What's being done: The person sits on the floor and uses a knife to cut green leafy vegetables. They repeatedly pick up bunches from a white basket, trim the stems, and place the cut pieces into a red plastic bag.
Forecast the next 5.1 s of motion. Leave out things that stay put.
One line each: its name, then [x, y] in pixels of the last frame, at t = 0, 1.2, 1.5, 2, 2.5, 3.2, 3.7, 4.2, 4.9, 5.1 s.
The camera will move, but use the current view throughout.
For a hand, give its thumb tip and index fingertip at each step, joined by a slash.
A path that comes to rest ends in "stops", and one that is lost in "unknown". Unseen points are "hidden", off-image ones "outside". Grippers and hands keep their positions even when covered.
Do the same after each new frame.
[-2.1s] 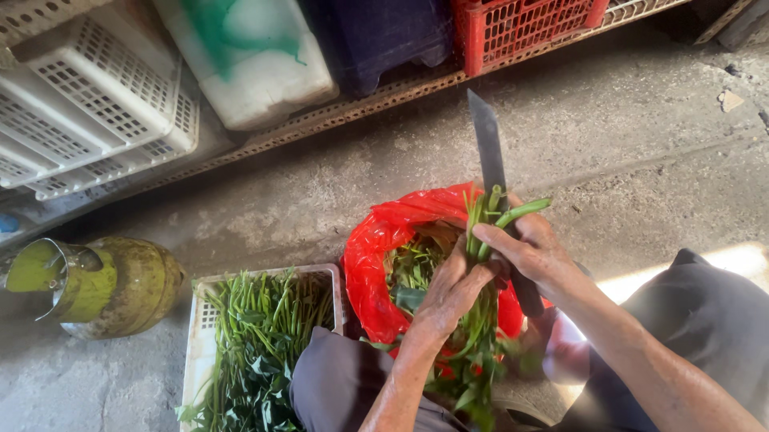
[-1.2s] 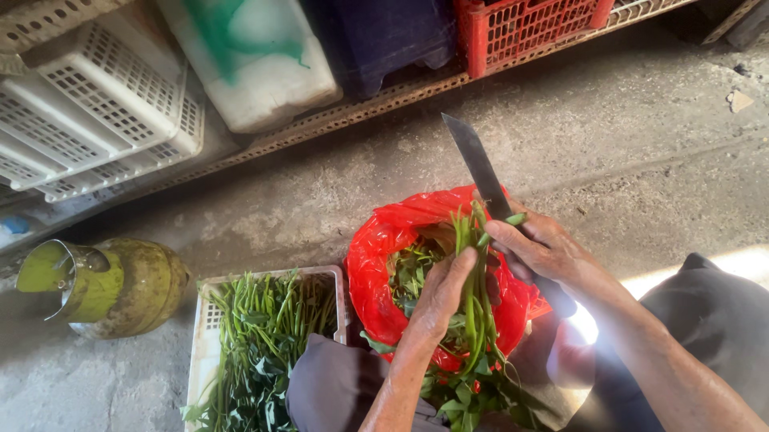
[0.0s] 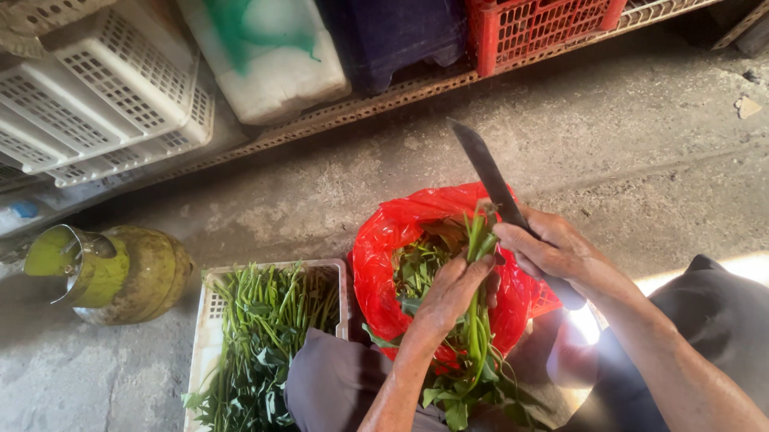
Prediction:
dark-bladed knife: [511, 212] [474, 308] [467, 308] [478, 288] [325, 306] [436, 228] [461, 308] [487, 261] [486, 248] [484, 247]
bunch of water spinach: [476, 312] [447, 344] [439, 348] [429, 359] [416, 400] [387, 390] [419, 362] [423, 360] [439, 351] [435, 346]
left hand: [490, 256]/[501, 265] [480, 302]/[470, 325] [465, 328]/[464, 314] [451, 316]/[450, 325] [490, 409]/[488, 392] [425, 347]/[439, 360] [466, 331]/[469, 323] [457, 313]/[442, 251] [461, 313]/[460, 296] [458, 311]/[463, 311]
right hand: [500, 231]/[486, 219] [488, 323]/[462, 268] [470, 328]/[442, 270] [444, 266]/[444, 266] [326, 307]/[346, 319] [438, 205]/[401, 214] [467, 320]/[459, 284] [484, 276]/[466, 264] [471, 263]/[465, 267] [472, 258]/[462, 258]

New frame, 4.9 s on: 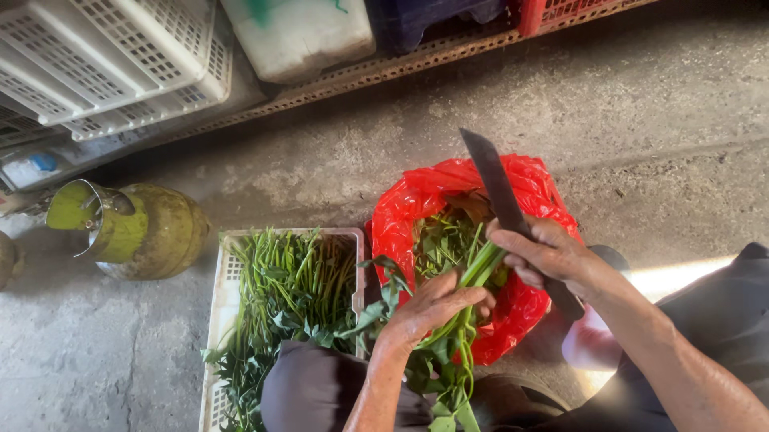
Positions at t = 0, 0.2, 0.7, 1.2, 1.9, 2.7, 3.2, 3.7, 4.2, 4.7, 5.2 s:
dark-bladed knife: [512, 221] [510, 220] [480, 284] [468, 288] [528, 220] [584, 173] [502, 273] [485, 284] [466, 262] [513, 221] [491, 253]
bunch of water spinach: [454, 324] [450, 319] [451, 318] [445, 319] [445, 311] [445, 304] [452, 306] [444, 322] [434, 317] [424, 314] [437, 312]
left hand: [481, 288]/[480, 270] [477, 285]/[482, 285] [464, 278]/[477, 288] [471, 283]/[473, 291] [463, 282]/[475, 293] [465, 266]/[473, 272] [478, 272]/[497, 273] [479, 289]/[481, 298] [476, 287]/[476, 286] [455, 256]/[443, 226] [482, 282]/[467, 213]
right hand: [495, 236]/[488, 240] [496, 231]/[484, 231] [479, 299]/[459, 246] [468, 301]/[455, 262] [506, 238]/[491, 233] [576, 186]/[574, 160] [510, 287]/[494, 239] [489, 297]/[471, 252] [473, 265]/[467, 257] [501, 225]/[489, 215] [473, 263]/[467, 243]

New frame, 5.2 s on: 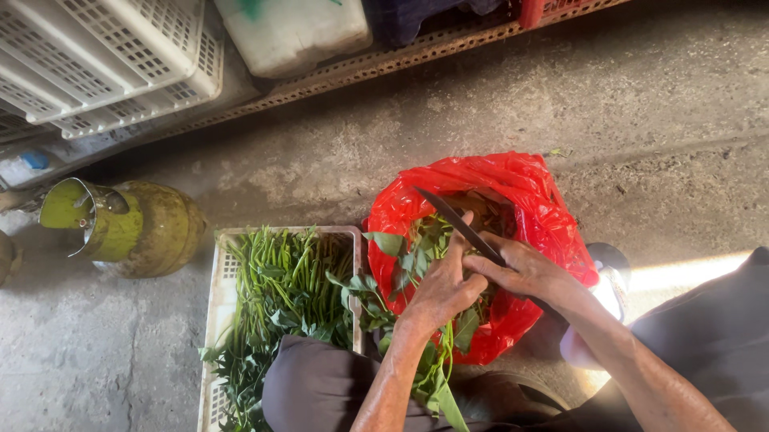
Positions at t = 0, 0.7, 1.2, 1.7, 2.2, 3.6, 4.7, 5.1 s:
dark-bladed knife: [488, 252] [515, 219] [490, 292] [504, 306] [485, 296] [478, 252] [498, 236] [483, 248]
bunch of water spinach: [433, 312] [458, 313] [452, 310] [453, 327] [416, 331] [427, 311] [450, 306] [437, 304]
left hand: [478, 282]/[463, 212] [491, 292]/[496, 294] [411, 317]/[464, 294] [463, 308]/[489, 303] [491, 319]/[493, 312] [448, 237]/[478, 252] [480, 278]/[475, 242] [484, 282]/[468, 272]
right hand: [469, 263]/[464, 241] [490, 231]/[486, 235] [486, 306]/[476, 248] [503, 318]/[483, 261] [492, 304]/[471, 268] [462, 260]/[452, 234] [475, 246]/[471, 245] [464, 259]/[458, 234]

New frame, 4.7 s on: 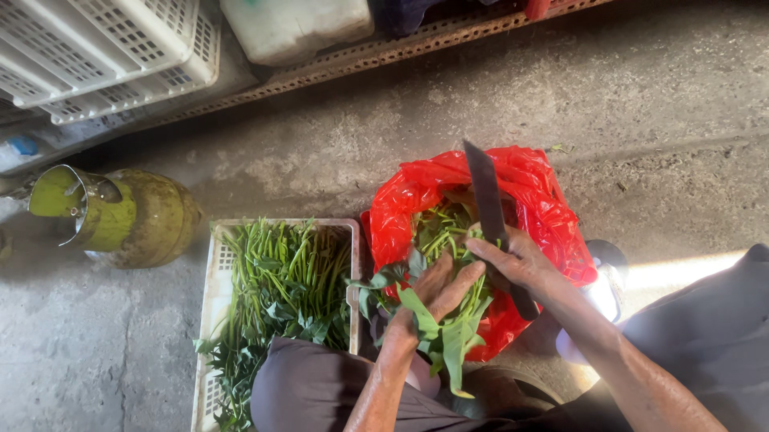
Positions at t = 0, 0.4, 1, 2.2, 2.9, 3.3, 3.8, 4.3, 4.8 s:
dark-bladed knife: [494, 234] [480, 246] [505, 224] [484, 293] [474, 242] [503, 230] [474, 248] [495, 234] [510, 222]
bunch of water spinach: [445, 304] [432, 302] [466, 305] [448, 307] [430, 301] [426, 281] [426, 283] [443, 279] [465, 285]
left hand: [476, 276]/[471, 240] [480, 280]/[464, 270] [499, 294]/[491, 304] [447, 292]/[454, 296] [470, 299]/[451, 312] [450, 263]/[449, 262] [468, 274]/[441, 212] [474, 281]/[446, 218] [488, 277]/[466, 281]
right hand: [471, 243]/[467, 242] [460, 257]/[454, 231] [479, 240]/[478, 238] [481, 305]/[460, 254] [470, 245]/[463, 242] [490, 245]/[477, 237] [460, 263]/[463, 239] [476, 249]/[471, 250] [487, 233]/[483, 237]

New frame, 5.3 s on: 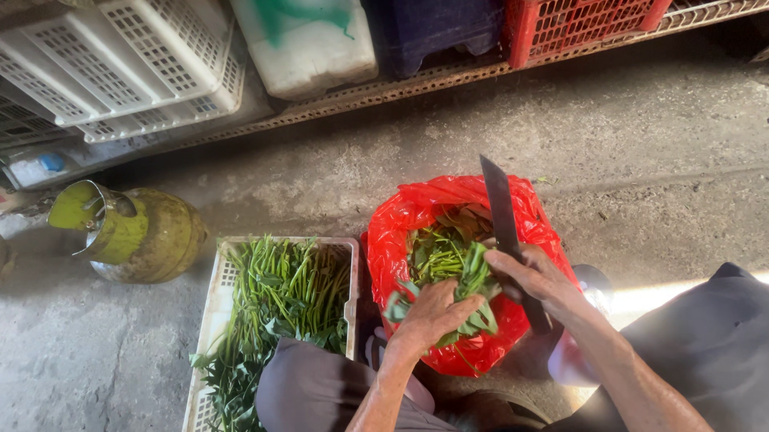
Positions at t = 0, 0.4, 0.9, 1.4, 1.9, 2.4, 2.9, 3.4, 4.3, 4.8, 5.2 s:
dark-bladed knife: [508, 246] [532, 254] [482, 314] [474, 312] [484, 276] [488, 273] [481, 287] [502, 264] [494, 286] [479, 301] [481, 273]
bunch of water spinach: [461, 300] [430, 286] [459, 315] [459, 320] [435, 309] [450, 300] [459, 295] [470, 289] [453, 299] [459, 316] [460, 313]
left hand: [482, 300]/[462, 303] [455, 293]/[440, 288] [465, 316]/[472, 307] [472, 313]/[475, 316] [470, 299]/[463, 289] [457, 273]/[461, 273] [434, 251]/[454, 240] [461, 266]/[465, 247] [458, 300]/[465, 304] [475, 306]/[484, 302] [475, 319]/[464, 322]
right hand: [491, 255]/[478, 256] [522, 266]/[505, 245] [483, 330]/[470, 275] [472, 319]/[467, 279] [483, 272]/[466, 256] [486, 289]/[481, 268] [461, 294]/[462, 264] [483, 277]/[485, 288] [487, 289]/[473, 256] [479, 308]/[466, 274] [475, 266]/[466, 268]

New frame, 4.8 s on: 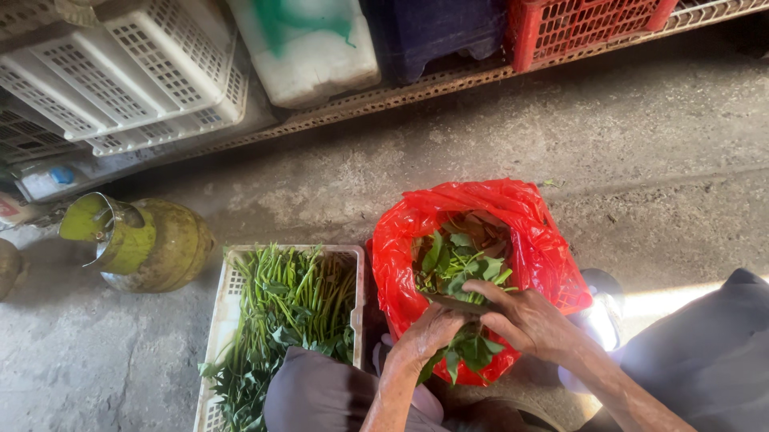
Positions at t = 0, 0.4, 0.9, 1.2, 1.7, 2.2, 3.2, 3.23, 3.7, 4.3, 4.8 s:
dark-bladed knife: [483, 310] [484, 280] [487, 293] [496, 280] [497, 277] [497, 293] [500, 279] [502, 276] [503, 277] [479, 302] [468, 301]
bunch of water spinach: [463, 324] [464, 321] [457, 317] [452, 310] [451, 310] [462, 310] [473, 300] [475, 300] [464, 284] [466, 313] [436, 302]
left hand: [478, 314]/[488, 310] [479, 327]/[468, 331] [465, 322]/[445, 328] [451, 317]/[463, 310] [455, 314]/[457, 308] [471, 306]/[458, 326] [468, 263]/[464, 241] [473, 270]/[471, 248] [466, 302]/[466, 318] [464, 333]/[468, 312] [445, 300]/[443, 289]
right hand: [482, 317]/[469, 282] [477, 274]/[469, 275] [495, 283]/[466, 285] [496, 266]/[494, 303] [495, 272]/[478, 254] [481, 277]/[486, 269] [480, 281]/[482, 300] [483, 278]/[485, 297] [490, 271]/[491, 258] [476, 306]/[467, 287] [472, 297]/[468, 293]

